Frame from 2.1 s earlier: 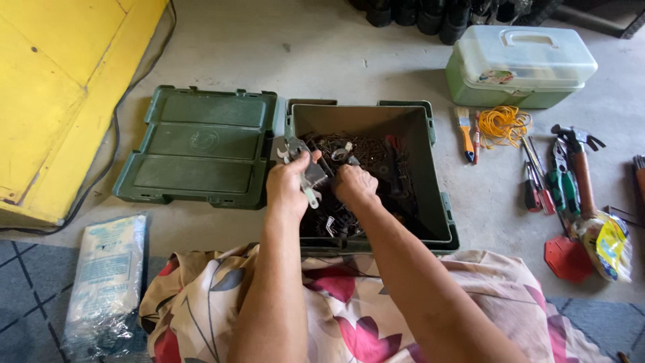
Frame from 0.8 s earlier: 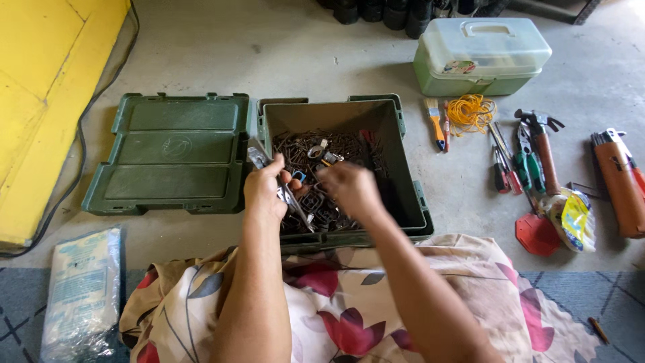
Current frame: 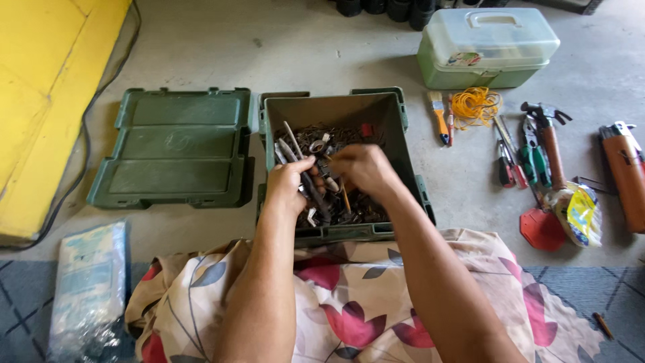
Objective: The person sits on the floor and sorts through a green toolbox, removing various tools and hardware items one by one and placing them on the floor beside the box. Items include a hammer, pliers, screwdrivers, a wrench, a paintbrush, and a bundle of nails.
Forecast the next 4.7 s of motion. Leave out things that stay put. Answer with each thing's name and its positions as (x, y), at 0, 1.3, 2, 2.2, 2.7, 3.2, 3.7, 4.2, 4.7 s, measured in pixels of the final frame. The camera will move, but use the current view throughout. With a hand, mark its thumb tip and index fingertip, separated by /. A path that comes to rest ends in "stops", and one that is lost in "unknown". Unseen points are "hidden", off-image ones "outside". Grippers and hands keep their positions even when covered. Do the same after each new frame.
bunch of metal wrenches and tools: (304, 176) (278, 177) (277, 168) (291, 168) (279, 176) (287, 181) (296, 182) stops
left hand: (311, 155)/(312, 160) (289, 155)/(284, 157) (283, 154)/(285, 154) (296, 156)/(299, 147) (284, 158)/(282, 158) (290, 160)/(287, 155) (300, 162)/(298, 158) (295, 160)/(293, 156) (296, 160)/(294, 155)
right hand: (337, 166)/(334, 164) (328, 158)/(332, 156) (321, 141)/(318, 137) (297, 134)/(296, 136) (337, 196)/(328, 180) (364, 136)/(365, 135) (358, 170)/(364, 156) (379, 154)/(373, 138) (368, 153)/(364, 136)

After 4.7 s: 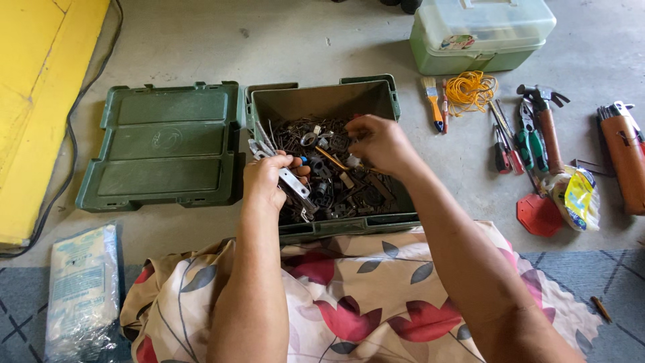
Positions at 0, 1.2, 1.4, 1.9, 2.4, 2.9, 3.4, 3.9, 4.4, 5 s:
bunch of metal wrenches and tools: (286, 176) (284, 180) (281, 177) (298, 182) (303, 181) (312, 177) (310, 176) (309, 177) (314, 157) (456, 134)
left hand: (286, 157)/(284, 153) (283, 160)/(281, 155) (281, 159)/(278, 155) (297, 162)/(295, 158) (301, 162)/(301, 157) (318, 157)/(317, 154) (315, 158)/(312, 153) (309, 156)/(311, 154) (311, 140)/(324, 143) (469, 100)/(480, 109)
right hand: (358, 147)/(354, 130) (357, 169)/(363, 161) (363, 183)/(366, 184) (347, 180)/(367, 187) (349, 171)/(345, 172) (345, 161)/(337, 161) (355, 152)/(347, 150) (321, 161)/(317, 135) (323, 174)/(325, 134) (458, 137)/(456, 116)

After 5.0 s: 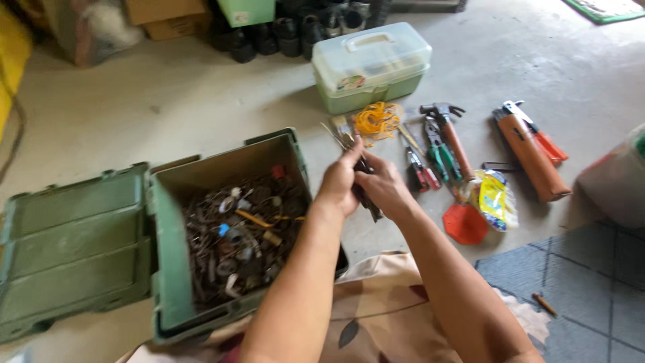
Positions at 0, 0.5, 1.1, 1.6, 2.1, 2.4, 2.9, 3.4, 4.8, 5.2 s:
bunch of metal wrenches and tools: (358, 169) (402, 156) (401, 154) (399, 155) (400, 173) stops
handful of small fittings with an orange hook: hidden hidden hidden hidden hidden hidden hidden (203, 238) (189, 229) (188, 238)
left hand: (356, 138)/(371, 143) (400, 143)/(412, 147) (394, 156)/(403, 158) (383, 161)/(384, 163) (238, 217)/(245, 208) (190, 251)/(185, 243) (202, 245)/(201, 231) (201, 243)/(199, 229) (164, 217)/(188, 216) (169, 220)/(183, 215)
right hand: (355, 174)/(351, 153) (396, 165)/(407, 144) (403, 164)/(403, 152) (397, 178)/(405, 156) (283, 218)/(280, 196) (247, 210)/(252, 211) (252, 221)/(255, 221) (240, 222)/(214, 203) (251, 228)/(253, 227) (257, 248)/(255, 235)

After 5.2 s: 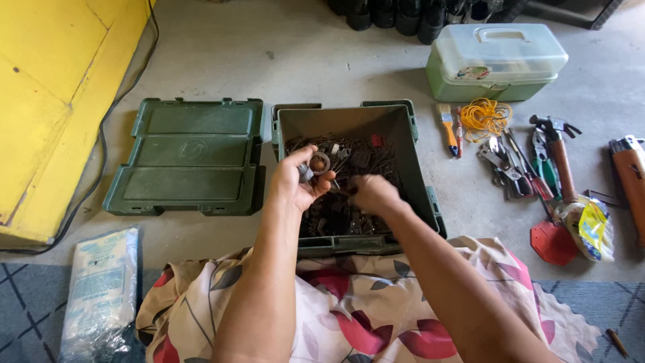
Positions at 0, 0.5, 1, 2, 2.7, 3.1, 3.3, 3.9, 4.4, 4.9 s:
handful of small fittings with an orange hook: (315, 167) (317, 175) (315, 185) (313, 184) (309, 177) (312, 188) (308, 177) (300, 166) (315, 179) (313, 168)
left hand: (307, 146)/(315, 147) (322, 156)/(323, 153) (321, 162)/(323, 159) (314, 168)/(318, 162) (285, 143)/(315, 157) (302, 155)/(319, 164) (296, 146)/(312, 153) (285, 134)/(302, 144) (320, 155)/(325, 154) (307, 139)/(319, 151)
right hand: (352, 199)/(351, 188) (342, 162)/(338, 163) (367, 210)/(369, 205) (358, 150)/(370, 140) (344, 151)/(336, 140) (334, 146)/(331, 143) (328, 147)/(323, 137) (336, 170)/(336, 170) (343, 153)/(339, 148) (377, 142)/(379, 144)

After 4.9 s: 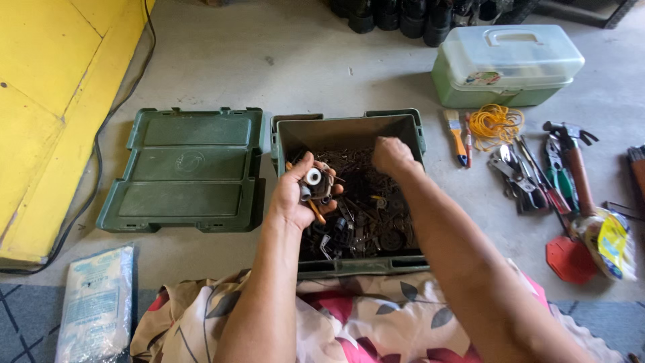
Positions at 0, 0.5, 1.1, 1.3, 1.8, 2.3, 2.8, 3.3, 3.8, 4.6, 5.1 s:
handful of small fittings with an orange hook: (314, 186) (320, 192) (324, 197) (323, 199) (316, 194) (306, 186) (304, 182) (304, 186) (307, 182) (307, 184) (312, 187)
yellow pencil: hidden hidden hidden hidden hidden (391, 201) (391, 201) (391, 201) (391, 201) (391, 201) (383, 179)
left hand: (307, 155)/(320, 167) (318, 163)/(329, 170) (322, 168)/(335, 175) (323, 174)/(329, 179) (312, 167)/(326, 171) (301, 162)/(315, 162) (299, 159)/(311, 161) (302, 162)/(313, 164) (303, 160)/(315, 164) (305, 162)/(313, 166) (312, 162)/(316, 167)
right hand: (382, 151)/(384, 153) (372, 134)/(372, 129) (401, 203)/(402, 200) (400, 190)/(400, 188) (328, 181)/(319, 160) (328, 239)/(308, 220) (360, 188)/(368, 183) (373, 175)/(359, 165) (342, 237)/(347, 217) (377, 245)/(381, 237) (403, 182)/(405, 183)

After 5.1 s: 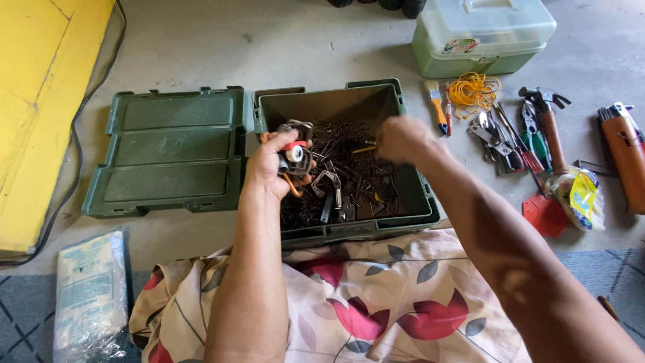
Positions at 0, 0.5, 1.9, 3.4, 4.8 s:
handful of small fittings with an orange hook: (294, 156) (308, 165) (339, 161) (482, 154) (534, 193)
left hand: (293, 130)/(298, 136) (309, 140)/(313, 144) (335, 138)/(334, 142) (491, 134)/(483, 144) (523, 176)/(514, 178)
right hand: (383, 150)/(386, 151) (378, 182)/(381, 180) (354, 166)/(350, 144) (496, 151)/(488, 145) (511, 205)/(547, 182)

